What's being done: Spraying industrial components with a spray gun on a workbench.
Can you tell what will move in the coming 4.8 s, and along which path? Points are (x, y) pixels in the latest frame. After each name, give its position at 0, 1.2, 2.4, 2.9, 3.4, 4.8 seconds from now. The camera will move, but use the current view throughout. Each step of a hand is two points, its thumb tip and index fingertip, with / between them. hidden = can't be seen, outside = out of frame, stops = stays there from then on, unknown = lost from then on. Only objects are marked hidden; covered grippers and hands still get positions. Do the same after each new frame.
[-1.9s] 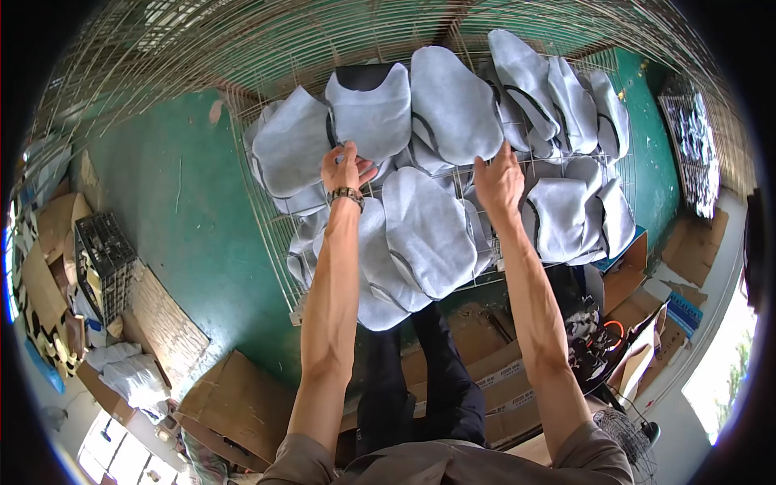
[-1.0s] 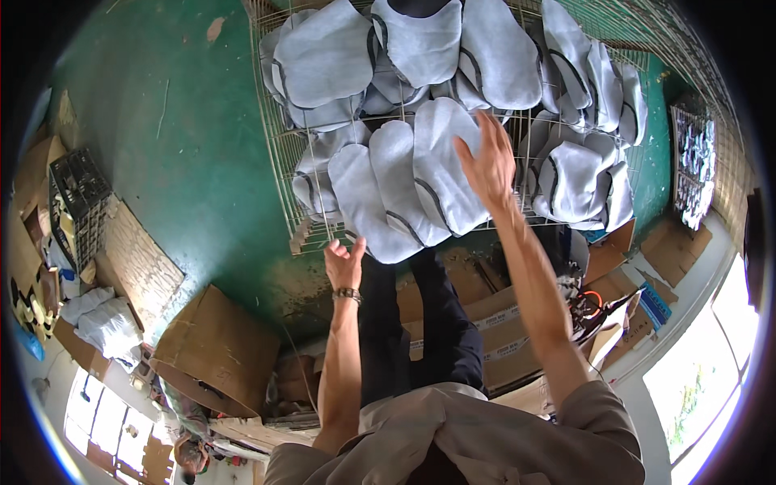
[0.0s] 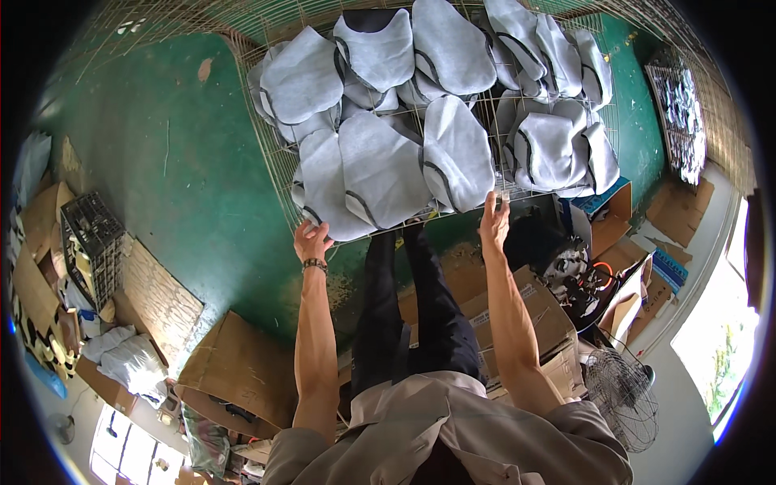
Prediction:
metal spray gun with green collar: hidden hidden hidden hidden (424, 445) (441, 447)
wire rack shelf: hidden hidden hidden (484, 108) (486, 184) (486, 184)
pale grey saddle cover: (327, 188) (321, 173) stops
left hand: (325, 224)/(309, 220) (211, 335)/(303, 266) unknown
right hand: (487, 192)/(484, 203) (416, 264)/(414, 247) (421, 371)/(419, 366) (438, 374)/(436, 365) (405, 365)/(404, 358) (429, 443)/(436, 445)

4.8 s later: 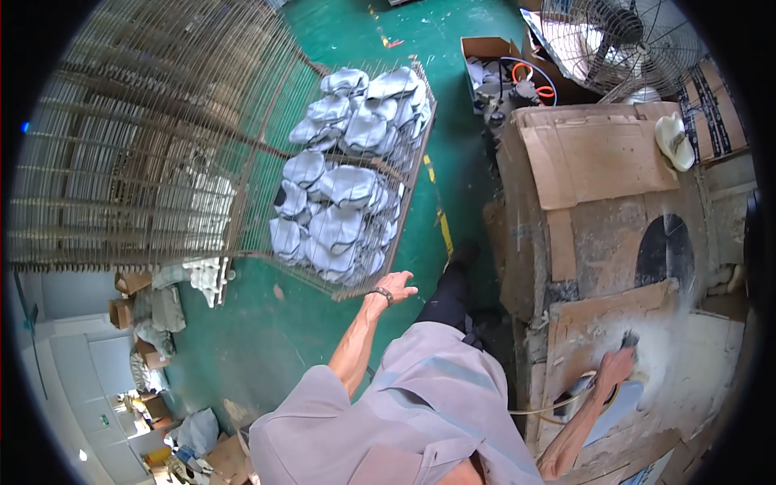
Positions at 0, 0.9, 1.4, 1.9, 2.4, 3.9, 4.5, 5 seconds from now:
metal spray gun with green collar: (627, 348) (524, 433) outside outside outside outside stops
left hand: (415, 289)/(409, 274) (419, 307)/(423, 286) (537, 420)/(567, 417) (575, 406)/(616, 403) (574, 409)/(618, 408) (493, 324)/(503, 317) (525, 339)/(530, 330) (615, 382)/(623, 372)
right hand: (614, 360)/(628, 353) (515, 433)/(518, 432) outside outside outside outside outside outside

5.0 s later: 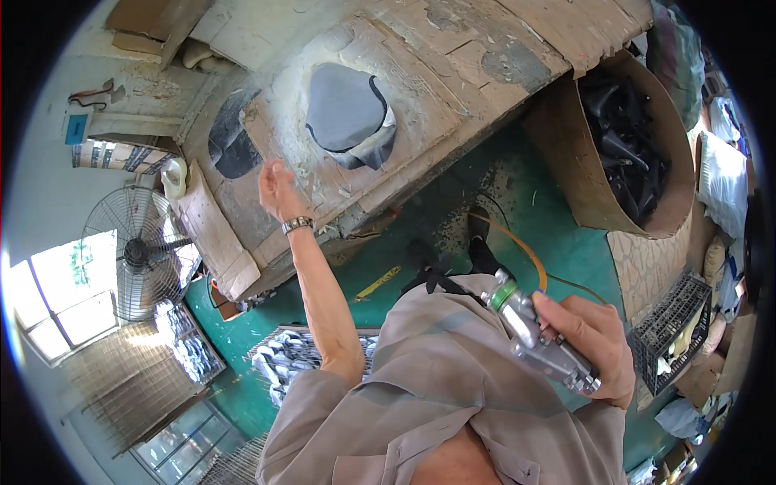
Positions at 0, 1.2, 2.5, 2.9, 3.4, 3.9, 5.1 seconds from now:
metal spray gun with green collar: (541, 336) (542, 154) (519, 239) (571, 252) (634, 222) (641, 180) (609, 160)
grey saddle cover with black trim: (344, 107) (344, 107) (344, 107) (344, 107) (342, 102) (346, 91) (423, 18)
left hand: (276, 166)/(271, 161) (310, 130)/(295, 118) (350, 241)/(345, 235) (315, 159)/(301, 151) (321, 132)/(313, 128) (322, 109)/(315, 104) (380, 28)/(381, 30)
right hand: (548, 354)/(546, 291) (540, 187)/(528, 106) (518, 277)/(510, 184) (578, 278)/(558, 204) (642, 247)/(627, 183) (645, 207)/(634, 144) (609, 192)/(614, 133)

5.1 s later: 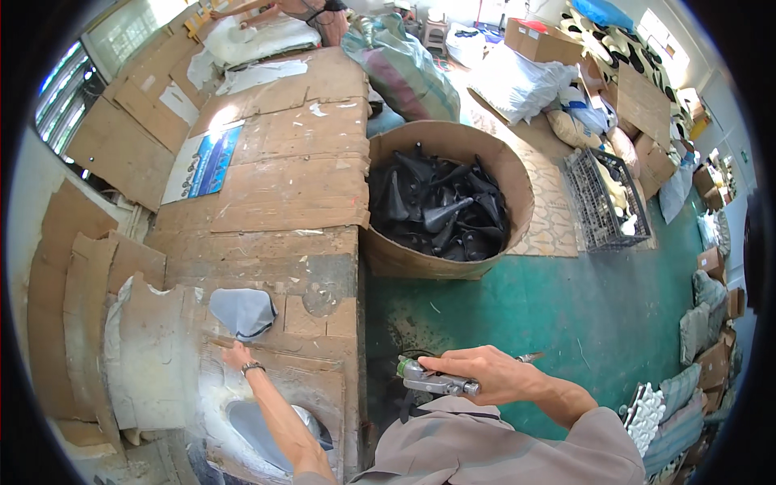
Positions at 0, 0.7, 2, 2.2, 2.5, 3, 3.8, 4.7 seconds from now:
metal spray gun with green collar: (436, 380) (471, 402) outside outside outside outside (458, 464) outside
left hand: (227, 341)/(229, 339) (285, 438)/(268, 440) (399, 484)/(404, 477) (406, 482)/(413, 477) (406, 479)/(413, 474) (399, 478)/(408, 474) (391, 476)/(399, 470) (396, 474)/(405, 468)
right hand: (456, 392)/(423, 359) (506, 407)/(446, 389) outside outside outside outside (478, 469)/(439, 456) outside/(447, 474)

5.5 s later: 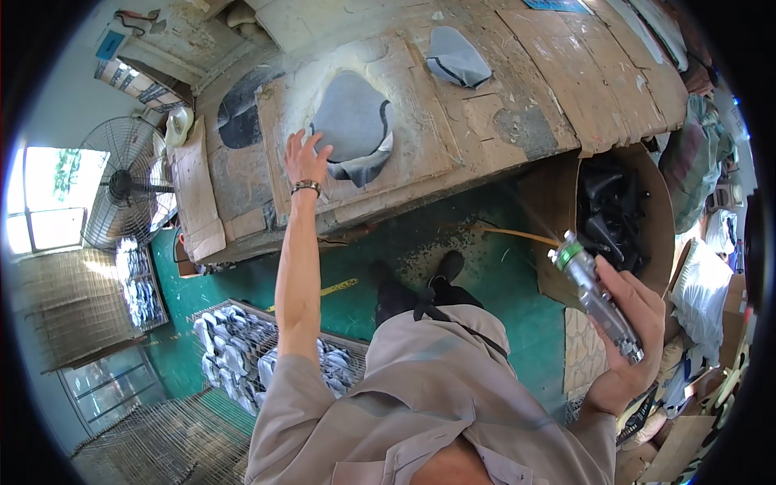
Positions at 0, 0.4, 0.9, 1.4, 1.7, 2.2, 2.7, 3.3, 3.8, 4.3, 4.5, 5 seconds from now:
metal spray gun with green collar: (597, 299) (610, 296) (600, 256) (589, 247) (589, 251) (584, 293) (552, 302) (347, 312) (236, 340) (245, 402) (279, 421) (395, 406)
grey saddle cover with black trim: (352, 116) (348, 113) (439, 5) (502, 54) stops
left hand: (326, 150)/(318, 135) (322, 139)/(317, 134) outside (492, 54)/(477, 45) (398, 99)/(388, 87) (353, 137)/(340, 121) (359, 135)/(343, 118) (338, 240)/(338, 231) (335, 321)/(337, 323) (332, 295)/(336, 294) (331, 297)/(334, 297) (338, 306)/(340, 305)
right hand: (597, 324)/(603, 269) (608, 314)/(617, 259) (597, 282)/(607, 227) (582, 270)/(600, 224) (587, 282)/(603, 220) (581, 313)/(587, 261) (546, 325)/(561, 262) (354, 334)/(345, 268) (256, 369)/(212, 303) (262, 420)/(226, 374) (296, 438)/(264, 394) (400, 428)/(404, 374)

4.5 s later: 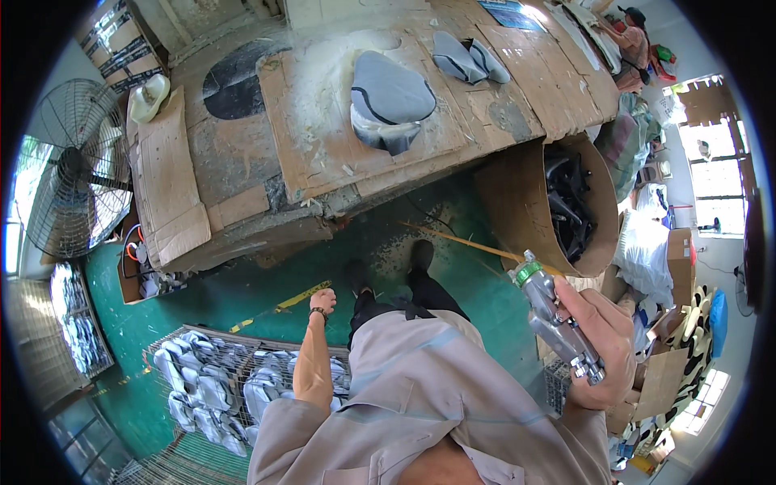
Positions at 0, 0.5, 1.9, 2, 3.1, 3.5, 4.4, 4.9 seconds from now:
metal spray gun with green collar: (557, 318) (596, 267) (616, 206) (618, 207) (628, 195) (638, 195) (618, 176) (603, 182)
grey saddle cover with black trim: (393, 89) (393, 89) (393, 89) (393, 89) (393, 89) (393, 89) (560, 17) (535, 52)
left hand: (331, 291)/(333, 291) (344, 298)/(344, 298) (357, 294)/(356, 296) (357, 292)/(356, 294) (363, 270)/(360, 269) (382, 158)/(376, 147) outside (505, 57)/(494, 51)
right hand: (556, 342)/(565, 271) (597, 291)/(600, 232) (621, 222)/(612, 186) (622, 224)/(614, 186) (634, 208)/(626, 171) (647, 207)/(634, 181) (622, 193)/(617, 159) (607, 203)/(607, 173)

